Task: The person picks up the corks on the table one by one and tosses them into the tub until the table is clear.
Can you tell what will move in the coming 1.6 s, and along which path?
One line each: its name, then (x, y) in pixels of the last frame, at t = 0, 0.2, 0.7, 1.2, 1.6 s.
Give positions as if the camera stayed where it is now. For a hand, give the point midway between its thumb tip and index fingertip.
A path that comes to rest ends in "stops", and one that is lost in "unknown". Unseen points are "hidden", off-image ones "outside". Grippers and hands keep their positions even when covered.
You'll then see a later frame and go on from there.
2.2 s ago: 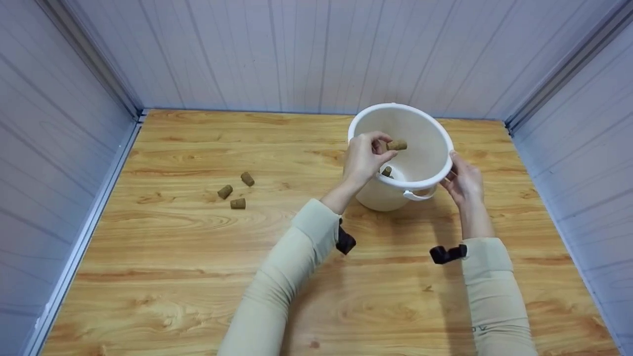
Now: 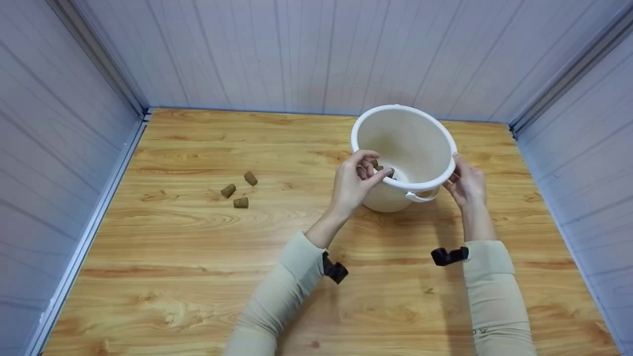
left hand: (382, 163) (370, 166) (341, 171) (313, 175) (293, 180)

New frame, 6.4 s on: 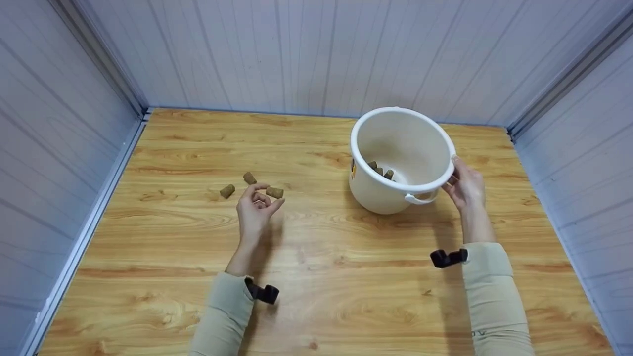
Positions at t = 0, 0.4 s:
brown cork: (275, 193) (294, 185)
left hand: (274, 192) (294, 184)

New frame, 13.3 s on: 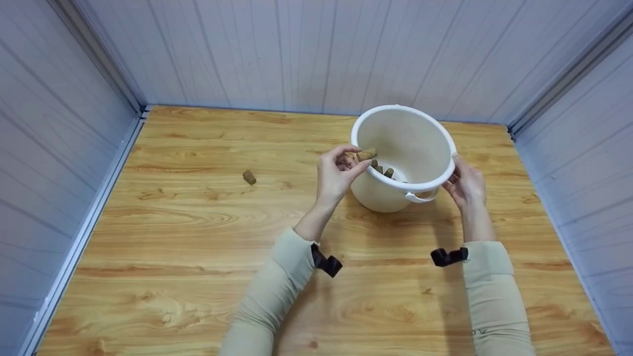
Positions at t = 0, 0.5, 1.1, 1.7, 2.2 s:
brown cork: (366, 154) (382, 149) hidden hidden hidden
left hand: (362, 155) (378, 149) (386, 145) (374, 143) (355, 147)

